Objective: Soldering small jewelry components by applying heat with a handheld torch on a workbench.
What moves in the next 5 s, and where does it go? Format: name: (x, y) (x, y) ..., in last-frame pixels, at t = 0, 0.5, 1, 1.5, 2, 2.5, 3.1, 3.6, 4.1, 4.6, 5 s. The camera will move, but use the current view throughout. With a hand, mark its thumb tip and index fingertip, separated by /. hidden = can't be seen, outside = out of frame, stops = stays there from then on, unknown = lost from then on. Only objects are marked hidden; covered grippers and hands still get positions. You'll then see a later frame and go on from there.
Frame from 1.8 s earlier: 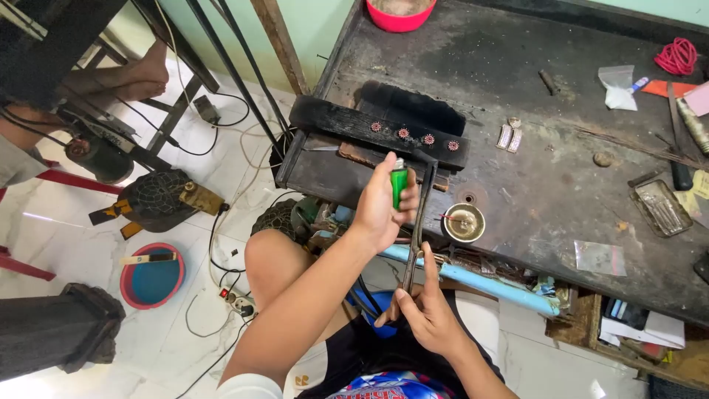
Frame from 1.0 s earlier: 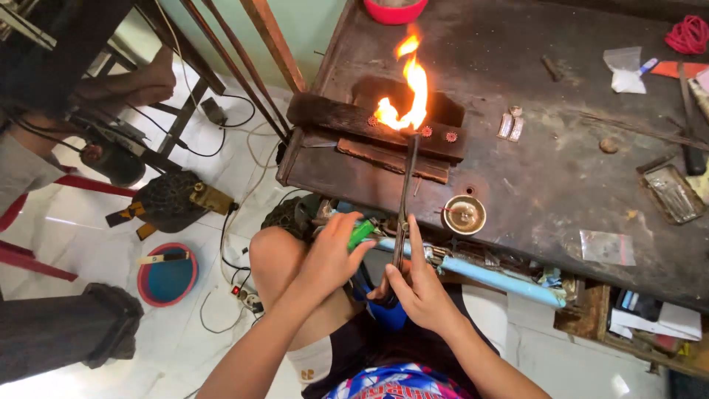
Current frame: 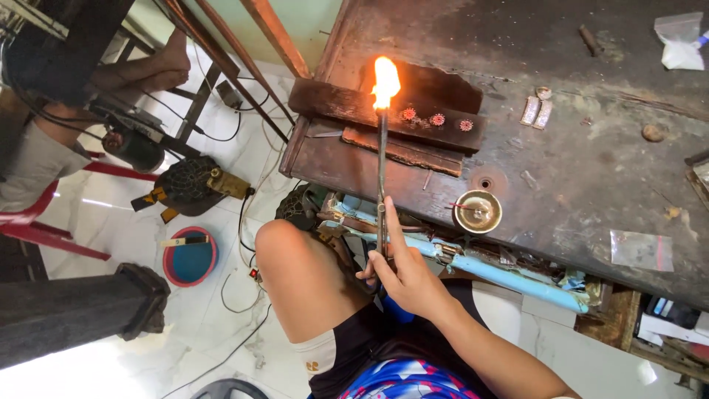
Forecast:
metal soldering torch: (381, 197) (362, 208) (348, 191) (332, 182) (341, 190) (345, 182) (331, 182) (343, 187) (339, 179) stops
light blue tool drawer: (454, 259) (454, 259) (454, 259) (454, 259) (449, 256) (439, 278) stops
right hand: (376, 257)/(388, 202) (351, 272)/(375, 213) (502, 253)/(498, 261) (491, 260)/(490, 265) (466, 279)/(469, 260) (457, 324)/(460, 292) (532, 232)/(526, 251) (524, 232)/(521, 251) stops

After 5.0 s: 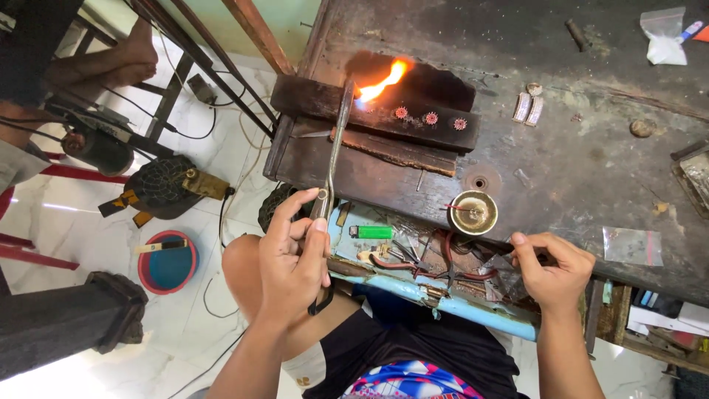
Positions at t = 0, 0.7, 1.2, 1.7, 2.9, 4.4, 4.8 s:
metal soldering torch: (328, 188) (331, 191) (336, 186) (325, 183) (338, 172) (340, 203) (359, 208)
left hand: (319, 224)/(319, 195) (322, 227)/(322, 197) (325, 222)/(327, 189) (316, 221)/(315, 189) (324, 207)/(332, 175) (329, 245)/(330, 213) (346, 246)/(353, 216)

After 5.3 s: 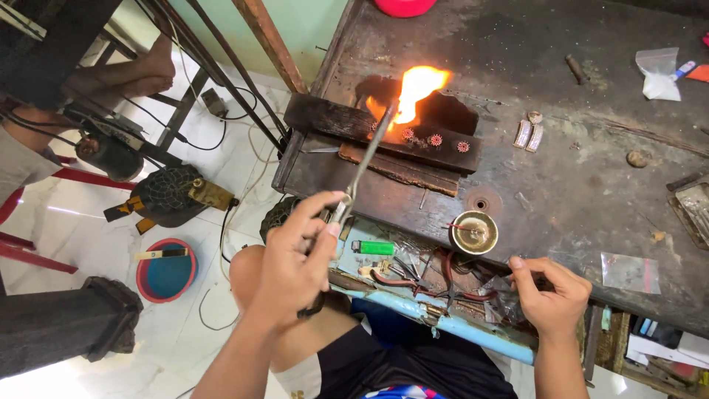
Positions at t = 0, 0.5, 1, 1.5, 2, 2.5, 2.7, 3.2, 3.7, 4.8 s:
metal soldering torch: (350, 193) (308, 171) (295, 191) (331, 221) (375, 226) (324, 178) (302, 180) (318, 218) (396, 234) (301, 211)
left hand: (333, 228)/(343, 197) (294, 204)/(296, 174) (286, 223)/(283, 195) (317, 260)/(320, 235) (357, 265)/(367, 240) (309, 213)/(314, 181) (290, 213)/(290, 184) (309, 254)/(306, 230) (377, 276)/(394, 251) (296, 240)/(289, 213)

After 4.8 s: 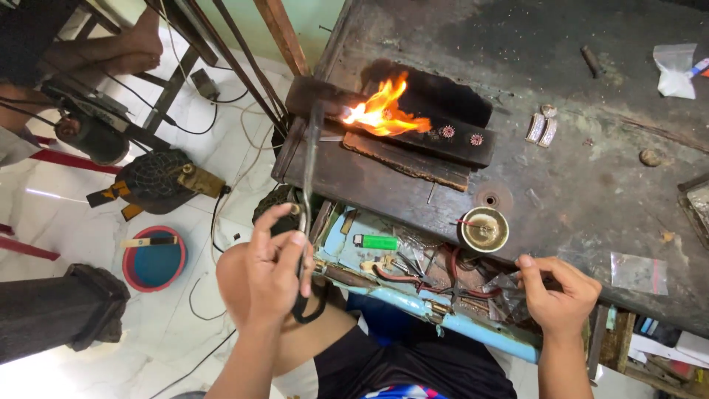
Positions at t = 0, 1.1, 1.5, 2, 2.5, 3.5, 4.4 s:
metal soldering torch: (305, 205) (390, 237) (361, 232) (323, 217) (296, 203) (320, 148) (407, 216)
left hand: (299, 236)/(292, 207) (373, 271)/(387, 254) (353, 264)/(354, 242) (322, 252)/(315, 230) (291, 229)/(283, 204) (301, 181)/(308, 147) (382, 255)/(407, 223)

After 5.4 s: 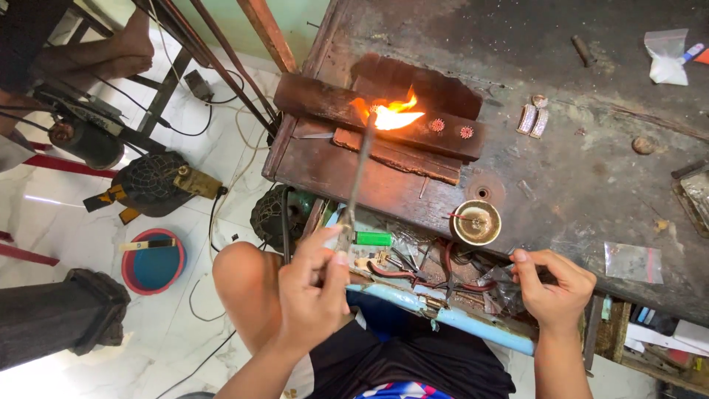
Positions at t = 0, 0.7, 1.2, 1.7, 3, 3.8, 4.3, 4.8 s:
metal soldering torch: (349, 218) (368, 213) (363, 201) (368, 195) (356, 188) (368, 197) stops
left hand: (340, 258)/(339, 228) (355, 248)/(357, 219) (349, 237)/(351, 206) (353, 237)/(359, 199) (344, 226)/(347, 190) (352, 233)/(358, 200) (356, 234)/(362, 202) (351, 234)/(356, 203)
right hand: (520, 248)/(515, 263) (520, 248)/(516, 263) (519, 247)/(514, 263) (516, 248)/(513, 264) (307, 353)/(305, 282) (318, 367)/(304, 310) (322, 367)/(308, 313) (358, 366)/(349, 287)

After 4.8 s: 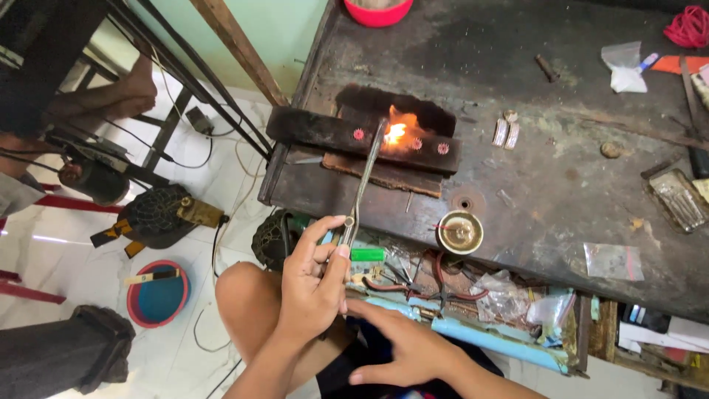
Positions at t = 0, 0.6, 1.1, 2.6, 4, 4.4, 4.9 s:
metal soldering torch: (353, 216) (363, 217) (340, 210) (367, 204) (389, 230) (335, 184) (320, 225)
left hand: (342, 248)/(346, 219) (351, 250)/(355, 220) (327, 243)/(329, 212) (345, 239)/(361, 205) (370, 266)/(385, 234) (318, 219)/(323, 185) (312, 260)/(309, 227)
right hand: (356, 376)/(345, 300) (510, 241)/(521, 220) (509, 239)/(519, 221) (501, 239)/(516, 219) stops

